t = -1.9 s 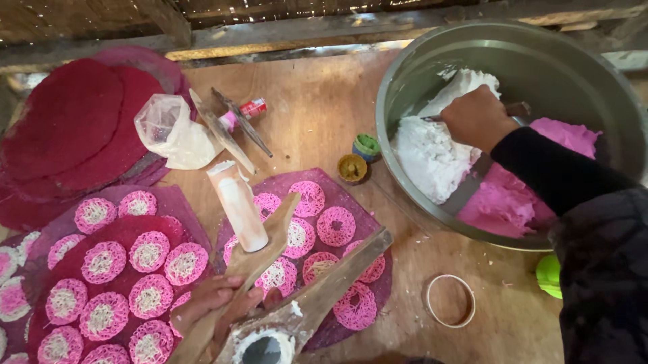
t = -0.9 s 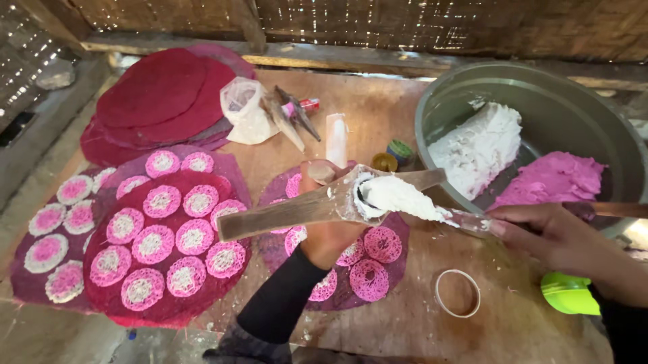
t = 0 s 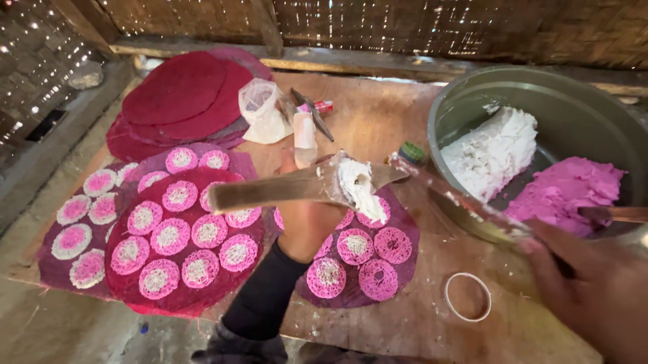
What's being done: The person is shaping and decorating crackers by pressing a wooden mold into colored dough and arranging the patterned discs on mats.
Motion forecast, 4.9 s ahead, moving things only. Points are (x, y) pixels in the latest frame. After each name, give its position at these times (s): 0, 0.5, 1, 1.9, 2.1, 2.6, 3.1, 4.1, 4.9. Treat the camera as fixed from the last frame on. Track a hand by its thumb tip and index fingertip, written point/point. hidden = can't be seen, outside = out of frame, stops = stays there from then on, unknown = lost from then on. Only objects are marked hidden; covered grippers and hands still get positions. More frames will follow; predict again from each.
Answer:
dark wooden press handle with dough barrel: (334, 184) (349, 191) (344, 203) (340, 198) (343, 202) (321, 199) (316, 183) (294, 179) (383, 271)
pale wooden press plunger: (306, 157) (312, 154) (305, 170) (305, 167) (307, 171) (293, 171) (290, 160) (449, 216) (420, 269)
long metal knife: (481, 212) (474, 228) (425, 232) (459, 228) (429, 216) (438, 212) (438, 242) (508, 162) (508, 162)
left hand: (358, 176)/(338, 155) (361, 182)/(349, 160) (354, 180)/(343, 171) (353, 192)/(335, 170) (352, 188)/(340, 177) (347, 184)/(328, 175) (292, 167)/(316, 160) (330, 193)/(326, 173) (415, 308)/(399, 268)
right hand: (524, 248)/(525, 231) (518, 255)/(520, 237) (454, 257)/(461, 234) (499, 252)/(509, 234) (459, 246)/(461, 222) (463, 231)/(465, 215) (479, 265)/(467, 252) (469, 218)/(431, 199) (419, 321)/(429, 234)

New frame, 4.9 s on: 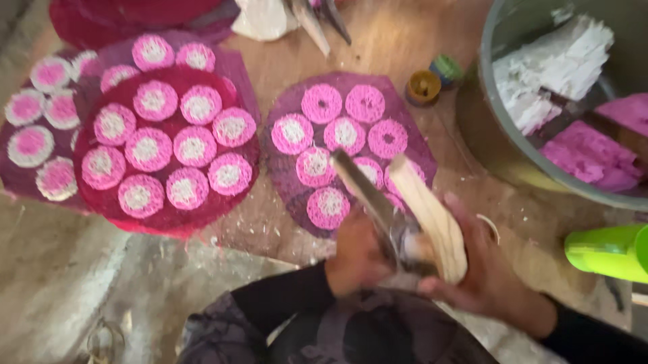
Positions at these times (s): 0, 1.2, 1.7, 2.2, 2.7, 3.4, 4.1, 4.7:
dark wooden press handle with dough barrel: (390, 224) (395, 221) (385, 210) (447, 168) (456, 169) (461, 178) (378, 217) (367, 223)
pale wooden press plunger: (435, 231) (425, 206) (420, 201) (525, 170) (532, 171) (522, 177) (413, 198) (393, 202)
purple mesh mat with pink crackers: (346, 152) (346, 152) (346, 152) (340, 169) (344, 162) (337, 169) (314, 172) (314, 172)
left hand: (419, 267)/(409, 224) (298, 157)/(317, 183) (283, 136)/(314, 157) (353, 251)/(345, 238) (350, 260)/(354, 247) (278, 245)/(296, 241) (246, 152)/(293, 171) (259, 165)/(278, 175)
right hand: (425, 284)/(453, 193) (471, 227)/(481, 228) (466, 226)/(454, 205) (516, 215)/(458, 190) (527, 227)/(452, 207) (528, 233)/(456, 220) (463, 210)/(455, 219) (434, 214)/(463, 225)

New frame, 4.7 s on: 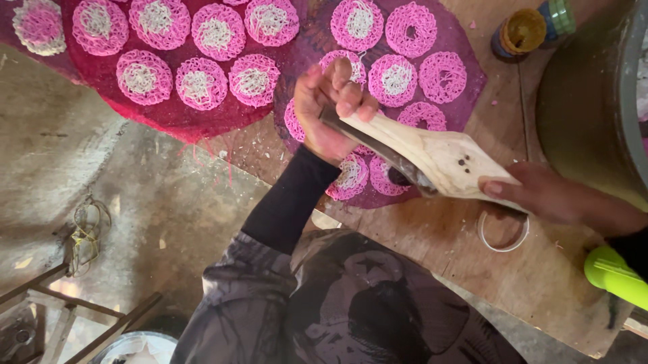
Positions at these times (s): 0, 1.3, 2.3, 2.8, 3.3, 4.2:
dark wooden press handle with dough barrel: (410, 174) (438, 113) (372, 194) (319, 199) (316, 210) (250, 200)
pale wooden press plunger: (451, 162) (485, 110) (306, 205) (243, 193) (247, 190) (305, 197)
purple mesh mat with pink crackers: (380, 96) (380, 96) (380, 104) (373, 113) (400, 156) (393, 117)
left hand: (313, 64)/(333, 87) outside (335, 242)/(363, 228) (264, 218)/(292, 207) (234, 180)/(264, 175) (255, 175)/(296, 167)
right hand: (480, 186)/(502, 205) (519, 135)/(515, 148) (486, 75)/(485, 67) (473, 129)/(477, 128) (407, 100)/(408, 93) (417, 51)/(425, 15)

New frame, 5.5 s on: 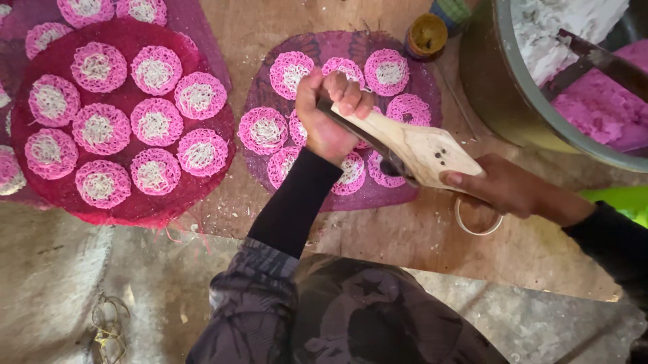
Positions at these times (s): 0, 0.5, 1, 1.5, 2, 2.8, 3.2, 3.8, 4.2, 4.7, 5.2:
dark wooden press handle with dough barrel: (400, 167) (416, 134) (420, 119) (417, 110) (500, 208) (500, 170) (516, 161) stops
pale wooden press plunger: (430, 154) (462, 131) (452, 112) (455, 115) (492, 227) (483, 183) hidden hidden hidden hidden (444, 157)
left hand: (315, 73)/(328, 101) (325, 2)/(355, 51) outside/(377, 21) outside (276, 126)/(272, 126) (259, 195)/(229, 183) (260, 193)/(232, 185) (252, 185)/(218, 180) (250, 185)/(217, 176) (255, 188)/(221, 176) (267, 184)/(228, 174)
right hand: (452, 178)/(461, 192) (495, 158)/(481, 152) (475, 133)/(480, 160) (473, 141)/(480, 126) (497, 256)/(535, 245) (482, 207)/(513, 193) (384, 135)/(392, 101) outside outside outside outside

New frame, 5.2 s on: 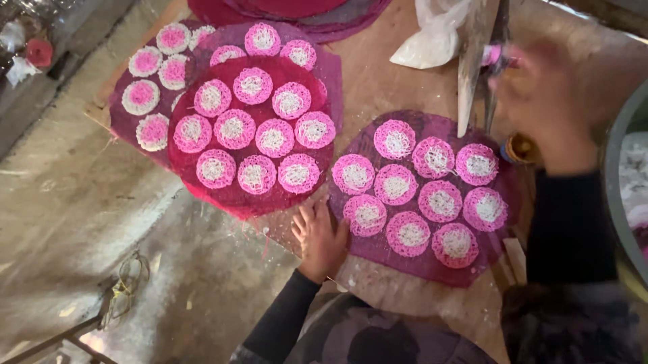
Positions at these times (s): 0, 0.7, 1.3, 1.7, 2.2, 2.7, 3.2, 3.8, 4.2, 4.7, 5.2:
purple mesh mat with pink crackers: (423, 194) (423, 194) (423, 194) (415, 202) (414, 204) (414, 200) (413, 198) (408, 208) (391, 241) (356, 160) (270, 60)
left hand: (348, 220)/(320, 198) (337, 222)/(330, 204) (334, 223)/(317, 213) (334, 220)/(326, 209) (335, 223)/(320, 200) (333, 222)/(324, 215) (336, 213)/(325, 202) (332, 221)/(326, 204) (305, 262)/(302, 235) (202, 148)/(193, 104) (140, 28)/outside
right hand: (488, 84)/(506, 53) (518, 193)/(515, 185) (510, 185)/(519, 177) (504, 188)/(514, 178) (501, 187)/(512, 181) (501, 188)/(513, 179) (502, 187)/(512, 179) (502, 190)/(503, 184) (485, 210)/(485, 200) (464, 118)/(464, 108) (338, 18)/(342, 18)

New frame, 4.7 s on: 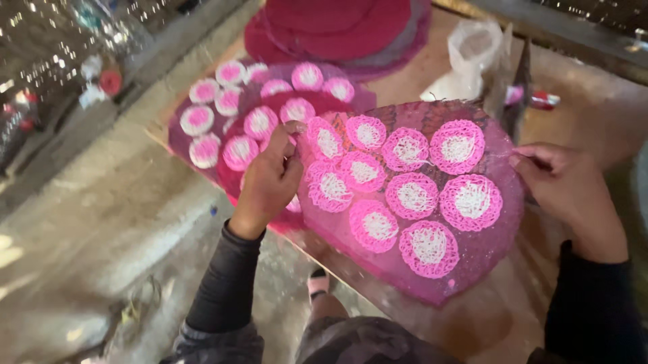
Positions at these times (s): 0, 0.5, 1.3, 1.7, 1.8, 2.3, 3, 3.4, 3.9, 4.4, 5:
dark wooden press handle with dough barrel: outside outside outside outside outside outside (608, 361) (480, 282) (422, 305) (330, 216) (415, 233)
pale wooden press plunger: (577, 343) (577, 343) (577, 343) (577, 343) (577, 343) (577, 343) outside (501, 310) (427, 304) (369, 207) (455, 231)
purple mesh mat with pink crackers: (405, 194) (328, 108) (325, 103) stops
round red mesh mat: (319, 15) (319, 15) (327, 5) outside (372, 3) (425, 231) (481, 252) (498, 250) stops
thin white ring mold: outside outside outside outside outside outside outside outside outside (573, 359) hidden
left hand: (295, 161)/(298, 126) (242, 71)/(239, 46) (203, 136)/(197, 139) (231, 140)/(222, 127) (251, 142)/(236, 120) (354, 252)/(380, 228) (439, 320)/(460, 299) (486, 297)/(491, 242) (438, 302)/(450, 293) (395, 226)/(401, 207) (459, 248)/(466, 222)
right hand: (512, 163)/(510, 155) (393, 79)/(395, 79) (327, 11)/(329, 13) outside (402, 43)/(403, 36) (480, 310)/(483, 301) outside outside/(550, 336) (480, 355)/(498, 315) outside (542, 276)/(546, 258)

